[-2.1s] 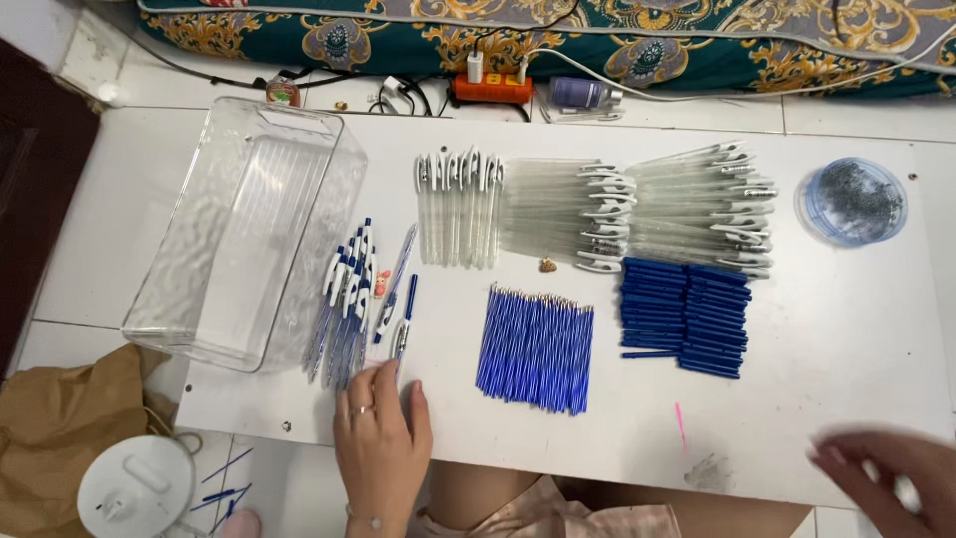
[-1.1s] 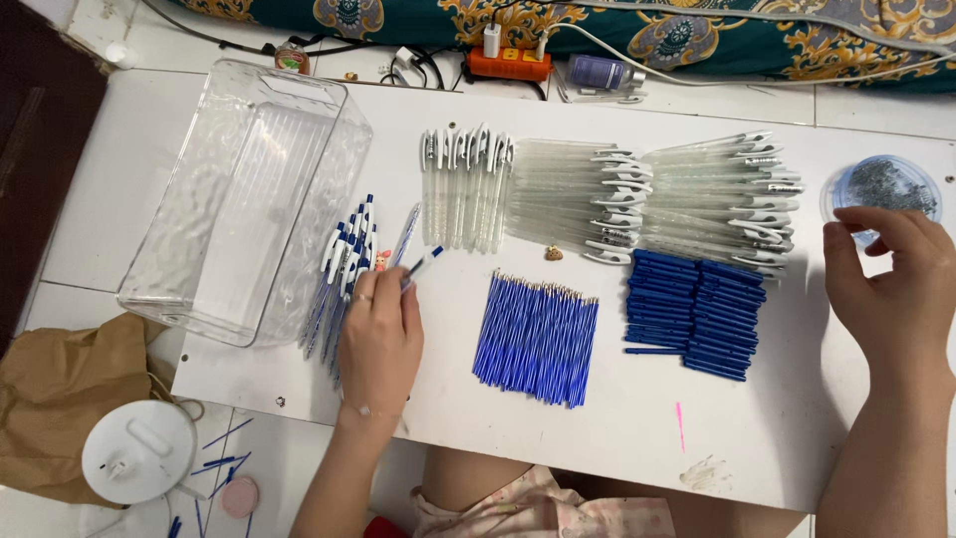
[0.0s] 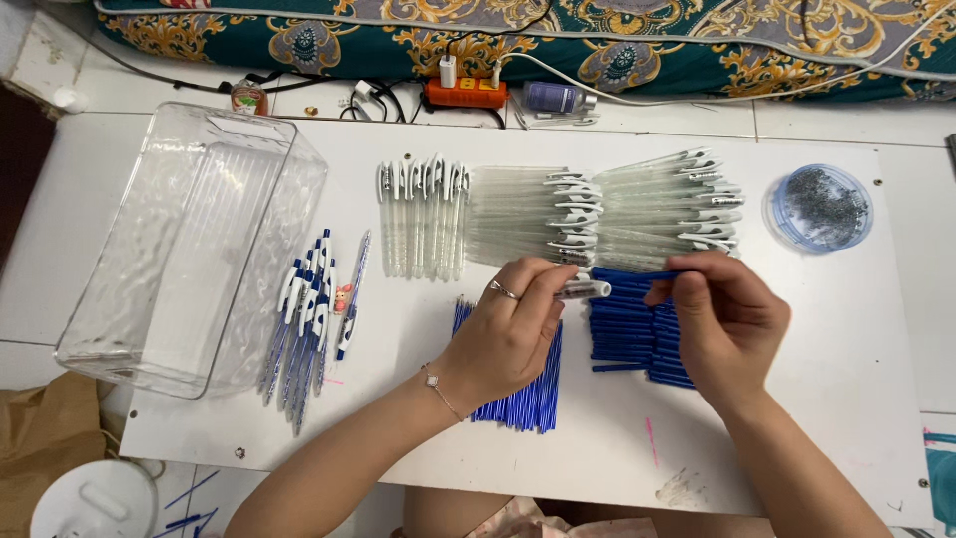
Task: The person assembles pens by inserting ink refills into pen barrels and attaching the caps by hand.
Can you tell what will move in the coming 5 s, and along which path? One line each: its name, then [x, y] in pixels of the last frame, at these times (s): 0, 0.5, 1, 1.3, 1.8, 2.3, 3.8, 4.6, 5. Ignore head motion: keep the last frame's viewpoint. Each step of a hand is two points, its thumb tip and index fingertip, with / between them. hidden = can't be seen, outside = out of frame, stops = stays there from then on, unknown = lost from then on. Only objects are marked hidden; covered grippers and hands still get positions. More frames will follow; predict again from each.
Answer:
clear pen barrel with white clip: [545, 293] [547, 292] [544, 301] [536, 306] [538, 306] [536, 308] [339, 225] [349, 209] [319, 246]
dark blue pen plunger cap: [645, 276] [655, 291] [637, 306] [591, 313] [588, 317] [587, 319] [358, 197] [373, 173] [332, 210]
left hand: [555, 303]/[574, 270] [547, 290]/[564, 277] [557, 292]/[559, 285] [553, 299]/[565, 293] [547, 294]/[553, 285] [547, 300]/[552, 292] [351, 235]/[339, 231] [352, 214]/[341, 207] [315, 272]/[308, 252]
right hand: [682, 275]/[672, 265] [686, 293]/[675, 287] [674, 311]/[660, 304] [620, 317]/[611, 309] [617, 323]/[611, 313] [626, 316]/[619, 314] [598, 314]/[602, 313] [594, 313]/[597, 315] [588, 318]/[591, 318]

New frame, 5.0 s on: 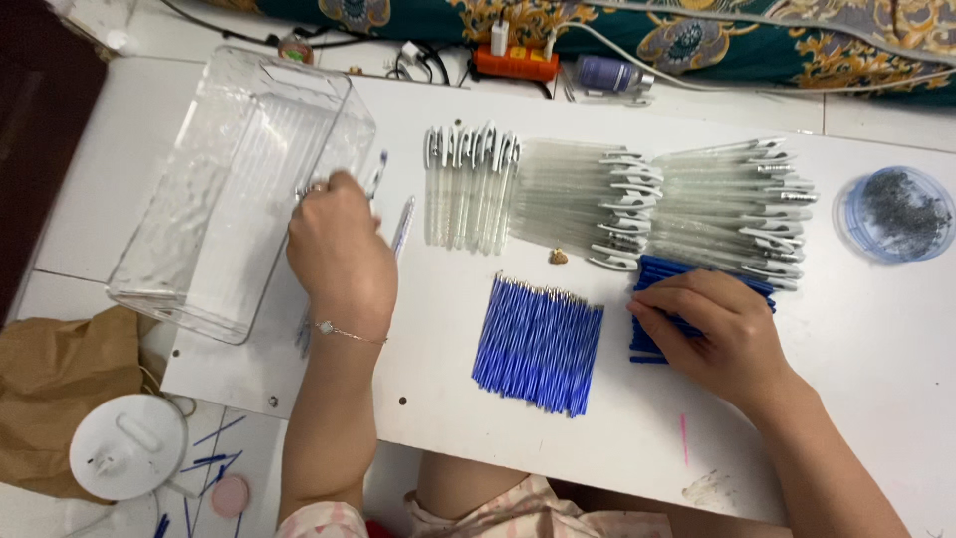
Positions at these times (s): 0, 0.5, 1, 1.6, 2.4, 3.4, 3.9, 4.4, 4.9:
clear pen barrel with white clip: [363, 206] [353, 237] hidden hidden hidden hidden hidden hidden hidden
dark blue pen plunger cap: [378, 170] [365, 200] hidden hidden hidden hidden hidden hidden hidden
clear pen barrel with white clip: hidden hidden hidden hidden [360, 265] [535, 311] [565, 303] [555, 312] [535, 281]
dark blue pen plunger cap: hidden hidden hidden hidden hidden [599, 306] [638, 305] [676, 302] [755, 279]
thin blue ink refill: hidden hidden hidden hidden hidden hidden hidden [603, 308] [581, 274]
left hand: [357, 232]/[352, 211] [356, 250]/[344, 257] [325, 301]/[334, 269] [375, 267]/[341, 261] [380, 269]/[350, 255] [616, 314]/[581, 284] [638, 310]/[631, 310] [632, 311]/[642, 306] [592, 266]/[596, 278]
right hand: [637, 305]/[640, 305] [636, 305]/[640, 305] [632, 307]/[635, 305] [630, 310]/[631, 308] [626, 313]/[625, 309] [640, 332]/[626, 312] [657, 307]/[653, 309] [717, 302]/[707, 295] [729, 268]/[729, 265]

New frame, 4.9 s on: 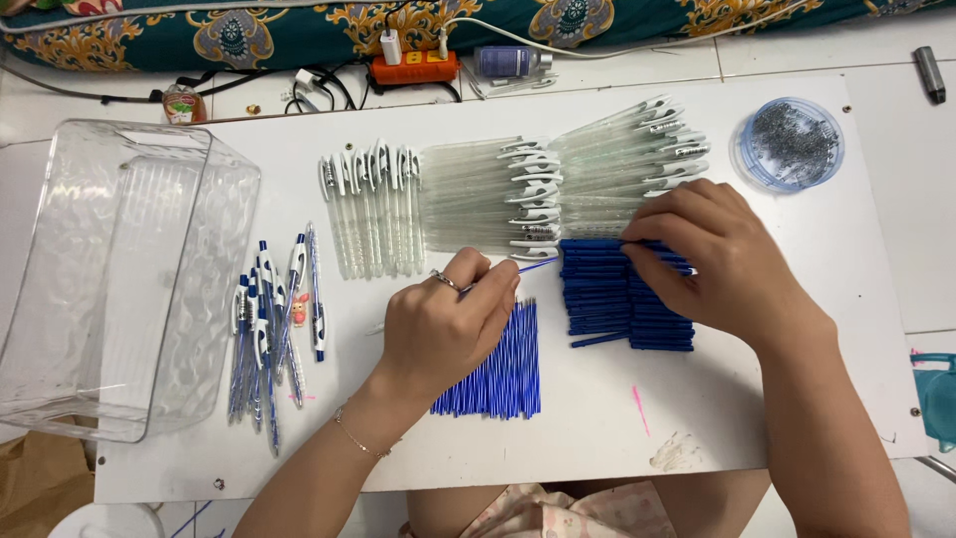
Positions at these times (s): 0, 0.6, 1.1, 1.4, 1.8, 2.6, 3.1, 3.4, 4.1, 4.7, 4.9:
clear pen barrel with white clip: [445, 299] [452, 305] [436, 299] [416, 288] [412, 288] [411, 298] [438, 310] [447, 309] [456, 288] [316, 216] [300, 204]
thin blue ink refill: [490, 281] [501, 289] [582, 259] [578, 287] [506, 357] hidden hidden hidden hidden hidden hidden
left hand: [499, 270]/[505, 282] [512, 273]/[510, 293] [495, 269]/[507, 278] [485, 254]/[484, 265] [480, 250]/[479, 264] [506, 296]/[500, 292] [528, 311]/[509, 326] [526, 305]/[510, 319] [520, 277]/[524, 275] [371, 193]/[359, 190] [313, 178]/[303, 180]
right hand: [629, 241]/[628, 238] [597, 266]/[596, 259] [663, 236]/[665, 244] [691, 342]/[620, 338] [514, 420]/[497, 415] [531, 349]/[520, 342] [534, 323]/[506, 318] [539, 313]/[520, 306] [793, 144]/[811, 113] [573, 262]/[568, 233] [574, 264]/[567, 239]

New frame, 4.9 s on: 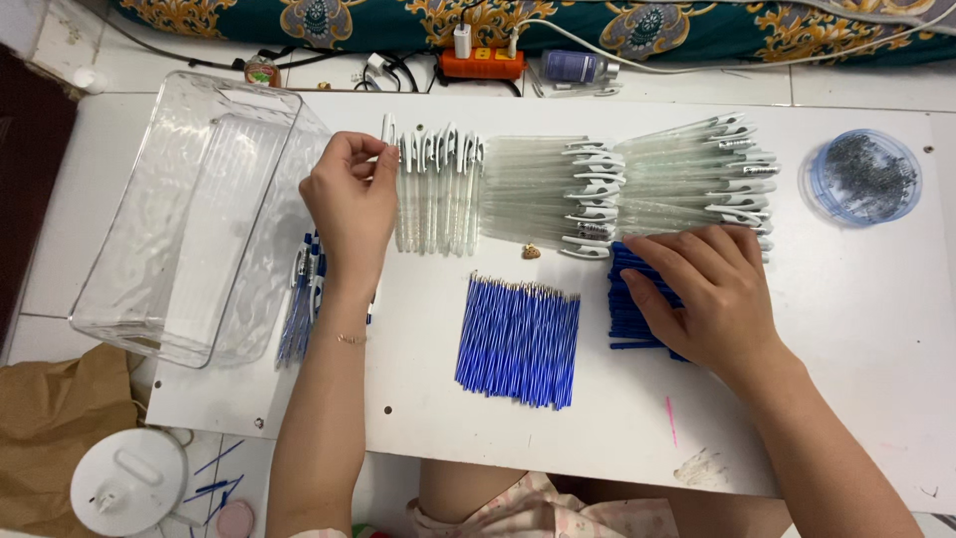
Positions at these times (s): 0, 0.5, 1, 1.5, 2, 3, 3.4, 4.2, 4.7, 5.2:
clear pen barrel with white clip: [385, 172] [403, 184] [399, 190] stops
clear pen barrel with white clip: hidden hidden hidden [335, 246] [377, 200] [541, 306] [519, 260] [512, 265] [629, 307] [839, 226]
dark blue pen plunger cap: hidden hidden hidden [353, 214] [393, 160] [623, 300] [708, 226] [693, 290] hidden hidden
thin blue ink refill: hidden hidden hidden hidden hidden hidden hidden hidden [647, 317] [635, 299]
left hand: [389, 153]/[380, 154] [411, 159]/[409, 161] [389, 152]/[393, 153] [355, 239]/[334, 224] [392, 196]/[383, 179] [603, 297]/[605, 276] [505, 247]/[579, 232] [536, 250]/[566, 229] [562, 277]/[566, 266] [594, 320]/[607, 317]
right hand: [628, 268]/[625, 242] [626, 268]/[621, 242] [624, 267]/[619, 245] [623, 271]/[619, 253] [621, 281]/[608, 263] [635, 292]/[640, 300] [721, 258]/[740, 262] [669, 287]/[669, 291] [616, 344]/[609, 279] [851, 218]/[807, 226]

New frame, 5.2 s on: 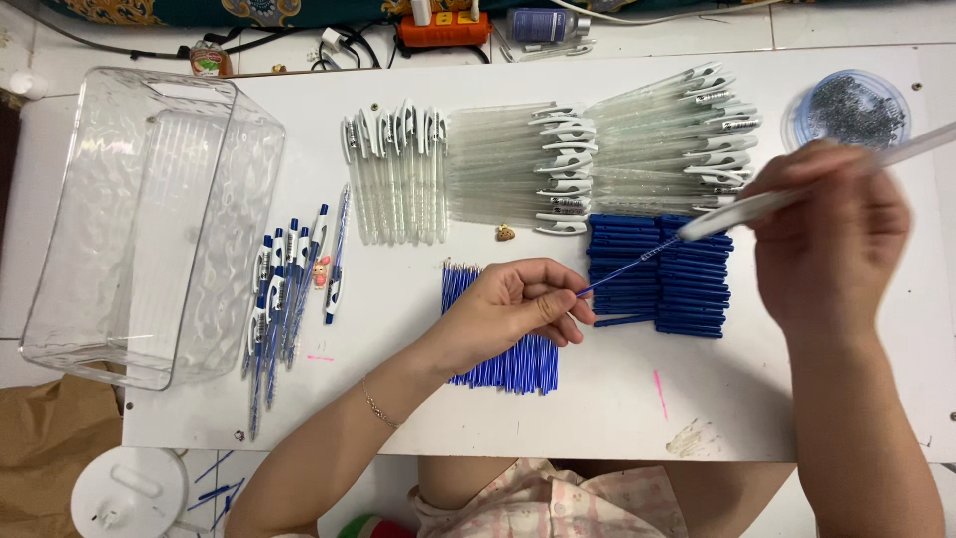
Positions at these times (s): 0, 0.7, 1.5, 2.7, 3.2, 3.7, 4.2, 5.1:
clear pen barrel with white clip: [825, 179] [864, 124] [707, 156] [398, 178] hidden hidden hidden hidden
thin blue ink refill: [615, 273] [567, 255] [472, 327] hidden hidden hidden hidden hidden
clear pen barrel with white clip: [338, 251] [338, 251] [338, 251] [329, 285] [427, 357] [500, 288] [515, 323] [518, 332]
dark blue pen plunger cap: hidden hidden hidden hidden [506, 375] [587, 283] [584, 311] [590, 313]
left hand: [574, 299]/[588, 294] [530, 277]/[535, 271] [470, 358]/[476, 351] [344, 320]/[332, 312] [513, 378]/[511, 345] [565, 277]/[584, 266] [583, 318]/[596, 290] [581, 324]/[574, 321]
right hand: [837, 169]/[791, 181] [806, 114]/[791, 140] [693, 159]/[690, 155] [394, 161]/[376, 167] [503, 336]/[474, 319] [599, 274]/[594, 278] [595, 301]/[593, 301] [592, 304]/[592, 314]

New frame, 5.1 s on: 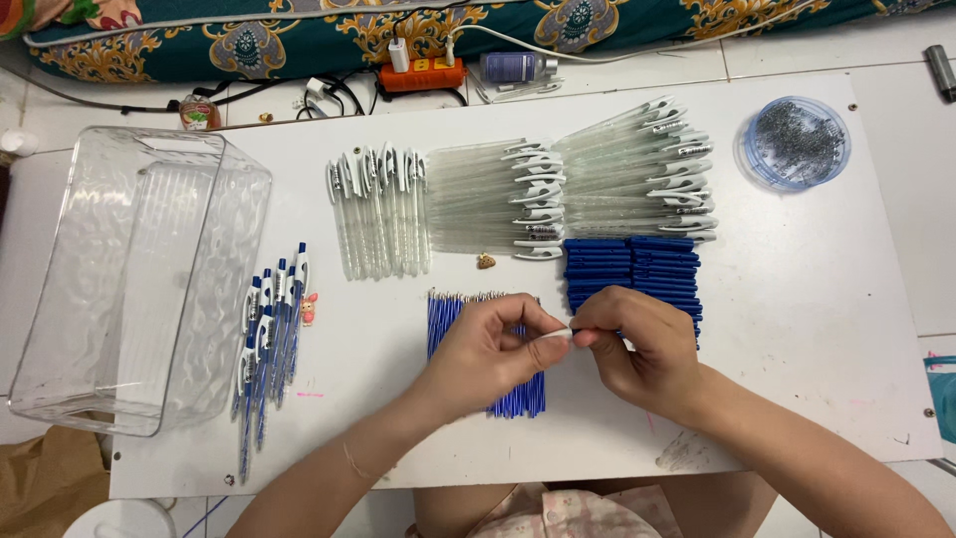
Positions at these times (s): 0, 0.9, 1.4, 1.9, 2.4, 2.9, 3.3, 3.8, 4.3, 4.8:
clear pen barrel with white clip: [500, 356] [472, 326] [469, 326] [487, 332] [456, 313] [447, 298] [447, 298] [434, 304] [453, 305] [388, 225]
dark blue pen plunger cap: [571, 333] [608, 278] [630, 275] hidden hidden hidden hidden hidden hidden hidden
thin blue ink refill: hidden [520, 308] [515, 307] [549, 322] [741, 271] [506, 359] [506, 359] hidden hidden hidden
left hand: [562, 345]/[556, 342] [532, 306]/[539, 306] [526, 305]/[533, 306] [546, 323]/[565, 316] [510, 293]/[526, 279] [491, 280]/[518, 260] [491, 282]/[516, 262] [525, 295]/[518, 301] [536, 313]/[530, 311] [416, 212]/[409, 205]
right hand: [572, 325]/[572, 335] [643, 267]/[619, 266] [606, 278]/[605, 274] [569, 325]/[563, 321] [737, 248]/[750, 280] [513, 411]/[498, 410] [512, 415]/[498, 415] [565, 340]/[545, 327] [595, 284]/[567, 276] [810, 147]/[818, 115]

